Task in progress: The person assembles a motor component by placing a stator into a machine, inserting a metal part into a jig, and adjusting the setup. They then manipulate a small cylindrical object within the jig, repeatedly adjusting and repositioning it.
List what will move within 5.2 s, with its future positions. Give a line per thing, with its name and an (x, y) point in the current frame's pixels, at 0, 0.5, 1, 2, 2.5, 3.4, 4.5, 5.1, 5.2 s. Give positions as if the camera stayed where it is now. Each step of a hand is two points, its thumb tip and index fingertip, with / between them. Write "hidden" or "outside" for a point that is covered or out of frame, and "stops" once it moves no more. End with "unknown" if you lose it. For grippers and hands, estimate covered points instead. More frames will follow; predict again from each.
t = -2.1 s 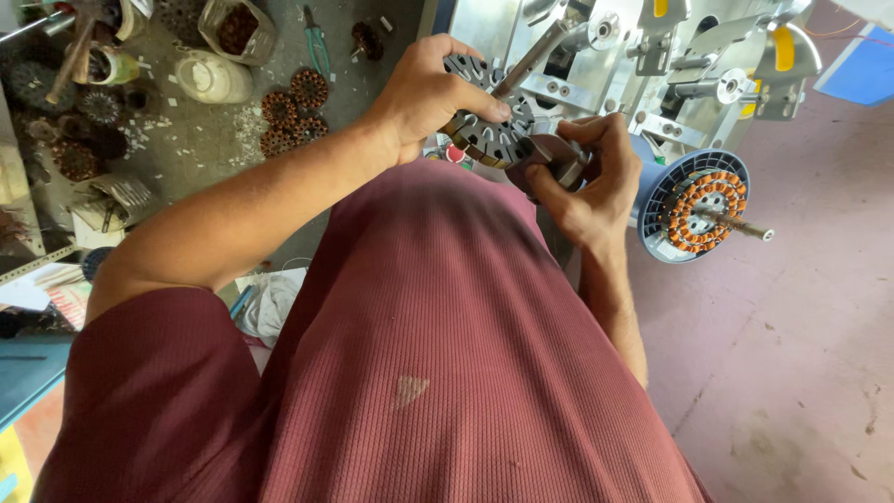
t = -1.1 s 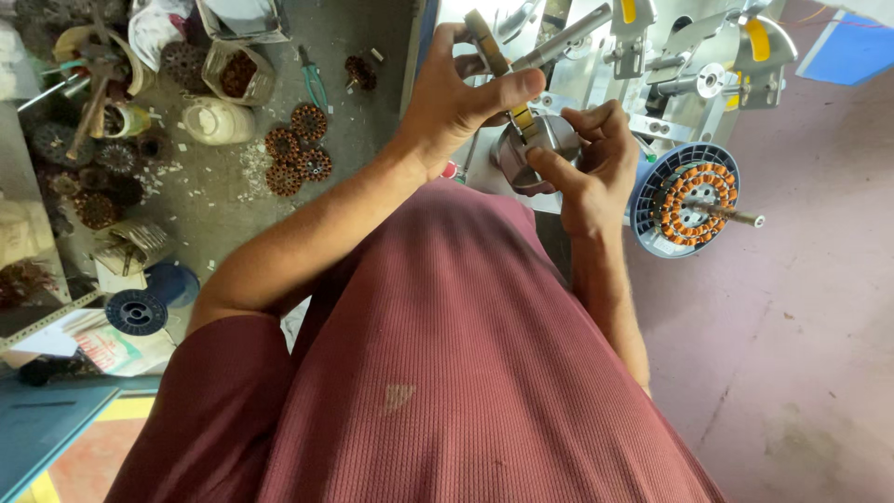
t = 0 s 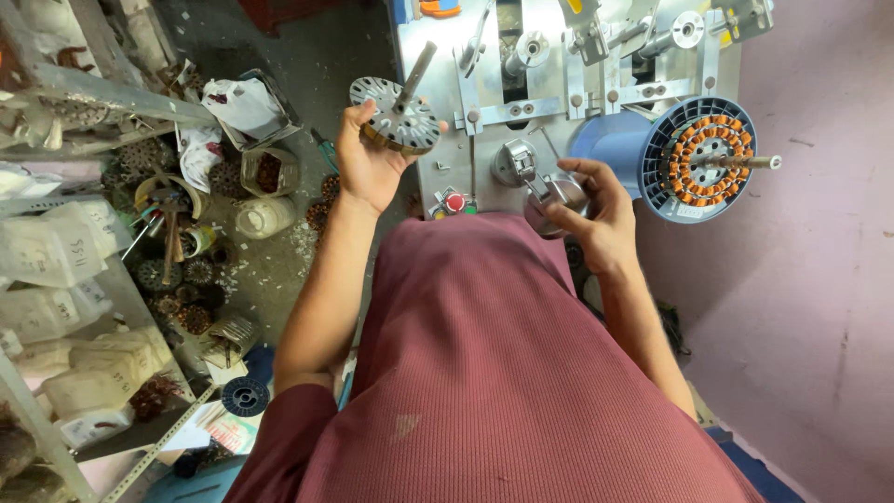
grey slotted stator core with shaft: (394, 116) (408, 74) (411, 52) (432, 55) stops
round slotted steel jig: (556, 204) (562, 239) (553, 196) (564, 141) (543, 41) (541, 35) (539, 47) stops
thin steel hex key: (550, 144) (550, 144) (550, 144) hidden hidden hidden (545, 153) (546, 171) (542, 167)
left hand: (368, 104)/(406, 100) (355, 44)/(398, 52) (384, 28)/(382, 24) (474, 136)/(458, 114) (445, 110)/(406, 82) (538, 184)/(529, 133) (536, 194)/(528, 136) (534, 185)/(524, 131) (532, 184)/(522, 132)
right hand: (546, 211)/(562, 168) (553, 247)/(576, 212) (543, 198)/(563, 180) (552, 145)/(577, 136) (538, 48)/(567, 34) (540, 58)/(561, 28) (553, 163)/(558, 160) (548, 184)/(546, 164) (545, 184)/(543, 165)

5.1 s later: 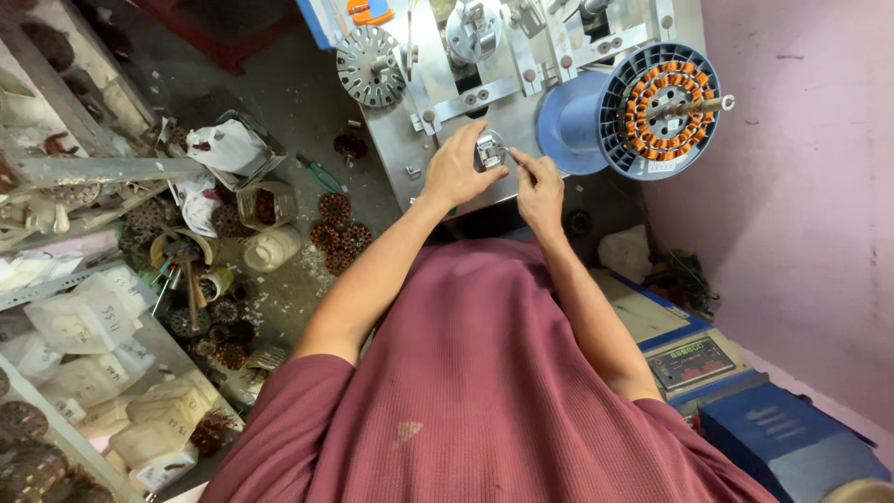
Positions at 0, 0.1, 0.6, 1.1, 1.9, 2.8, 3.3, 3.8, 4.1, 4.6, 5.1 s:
thin steel hex key: (511, 154) (507, 150) (509, 152) (521, 143) (541, 129) hidden hidden (519, 134) (500, 129) stops
left hand: (504, 169)/(481, 117) (502, 169)/(480, 119) (505, 167)/(477, 121) (512, 166)/(497, 123) (508, 171)/(485, 144) (496, 160)/(482, 115) (487, 176)/(494, 128) (497, 166)/(485, 120) stops
right hand: (520, 164)/(512, 145) (516, 165)/(510, 146) (511, 163)/(506, 141) (526, 155)/(505, 132) (539, 124)/(531, 111) (507, 151)/(502, 132) (521, 150)/(506, 142) (521, 134)/(528, 130) (514, 139)/(509, 131) (498, 134)/(502, 125) (496, 135)/(506, 124)

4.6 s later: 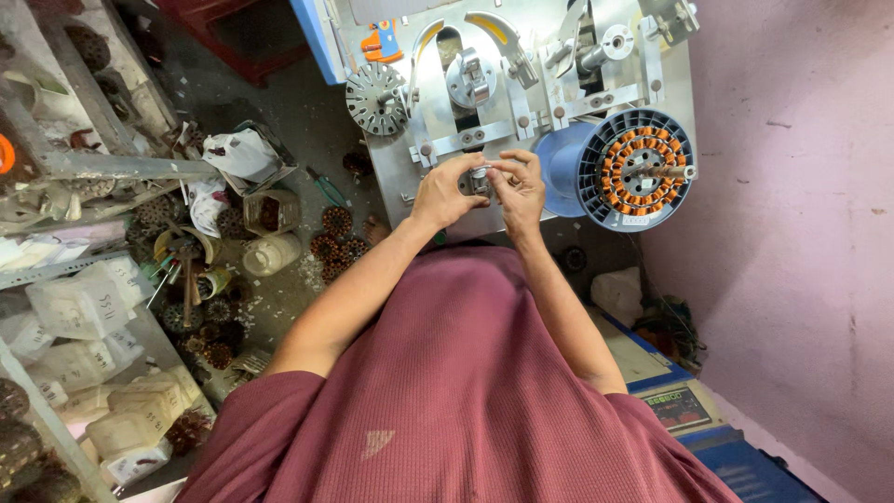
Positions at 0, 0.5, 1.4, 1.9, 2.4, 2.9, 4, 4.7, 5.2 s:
thin steel hex key: (487, 165) (487, 168) (522, 167) (509, 170) (491, 168) (494, 163) (496, 155) (510, 173) (501, 165)
left hand: (488, 202)/(480, 160) (486, 204)/(478, 161) (481, 197)/(473, 164) (487, 171)/(455, 173) (481, 193)/(475, 154) (479, 195)/(473, 153) (478, 194)/(473, 154) (451, 182)/(446, 165) (455, 182)/(448, 159)
right hand: (489, 172)/(493, 164) (487, 172)/(498, 163) (514, 166)/(516, 156) (513, 164)/(517, 164) (494, 171)/(496, 169) (482, 177)/(501, 155) (496, 167)/(495, 157) (511, 165)/(514, 160) (498, 175)/(505, 161)

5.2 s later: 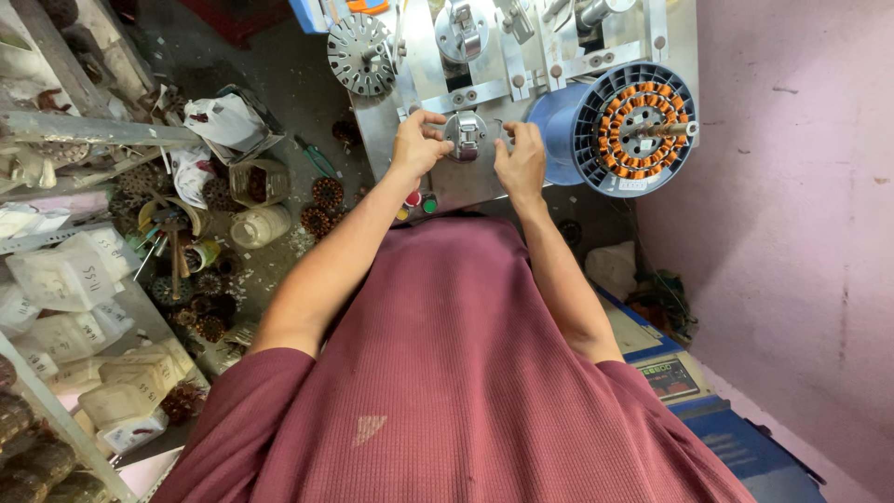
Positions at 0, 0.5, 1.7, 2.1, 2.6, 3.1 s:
left hand: (452, 146)/(445, 122) (452, 142)/(446, 131) (414, 129)/(414, 124) (399, 122)/(401, 122) (396, 135)/(389, 124) (399, 164)/(383, 147)
right hand: (497, 139)/(505, 124) (484, 141)/(486, 133) (506, 116)/(505, 108) (504, 106)/(504, 101) (505, 131)/(501, 121) (454, 138)/(467, 102)

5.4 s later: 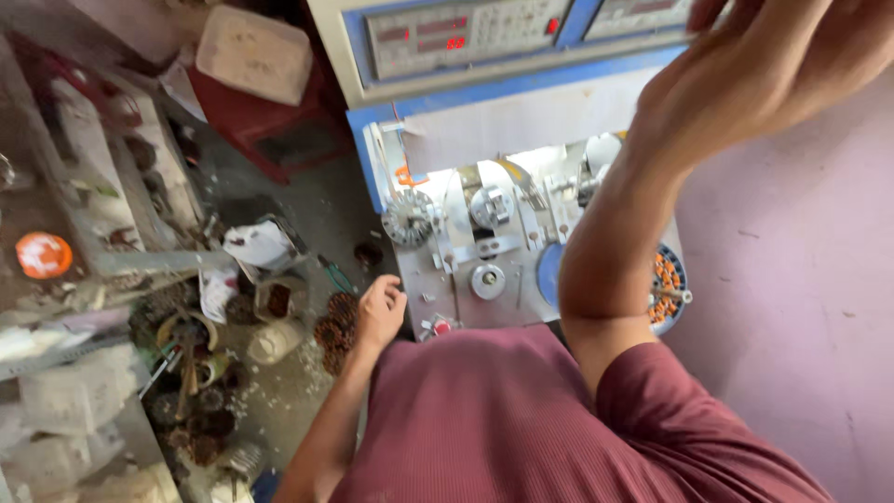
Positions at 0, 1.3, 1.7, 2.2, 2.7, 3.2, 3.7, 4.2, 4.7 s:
round slotted steel jig: (490, 205) (494, 268) stops
left hand: (403, 291)/(396, 277) (443, 289)/(442, 277) (416, 290)/(414, 274) (417, 273)/(413, 256) (431, 256)/(423, 257) (481, 266)/(475, 267) stops
right hand: (752, 32)/(737, 24) (492, 261)/(503, 243) (487, 264)/(496, 246) (504, 276)/(522, 245) (524, 270)/(528, 259) (521, 259)/(529, 259) (506, 271)/(505, 265) stops

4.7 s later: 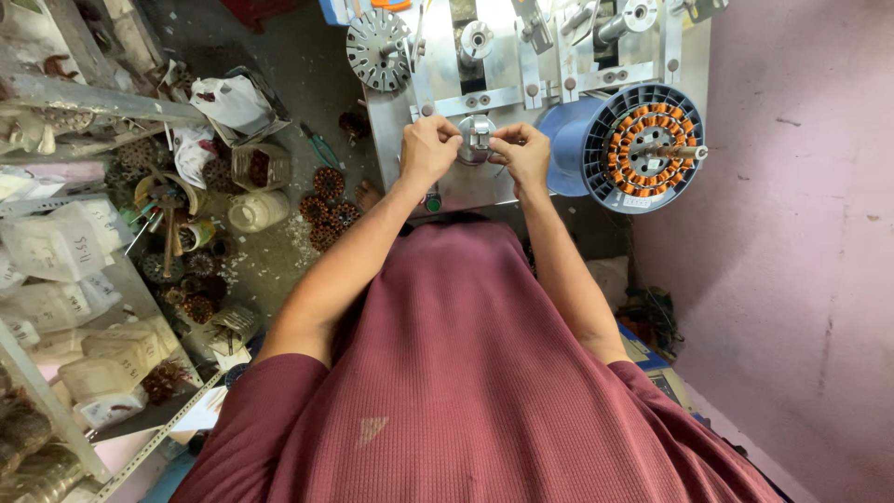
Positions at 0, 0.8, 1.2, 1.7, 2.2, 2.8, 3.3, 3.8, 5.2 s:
thin steel hex key: (503, 147) (503, 147) (503, 147) (503, 147) (503, 147) (499, 119) (481, 122) (516, 50) (558, 120)
left hand: (458, 137)/(456, 134) (461, 143)/(451, 129) (459, 135)/(458, 119) (459, 158)/(449, 128) (492, 158)/(468, 121) (486, 157)/(469, 117) (486, 159)/(470, 116) (491, 157)/(476, 113) (494, 159)/(472, 118)
right hand: (492, 140)/(496, 136) (492, 138)/(496, 133) (490, 144)/(498, 133) (487, 140)/(495, 129) (487, 137)/(495, 130) (504, 144)/(516, 130) (509, 136)/(510, 126) (526, 119)/(527, 115) (486, 146)/(498, 132)

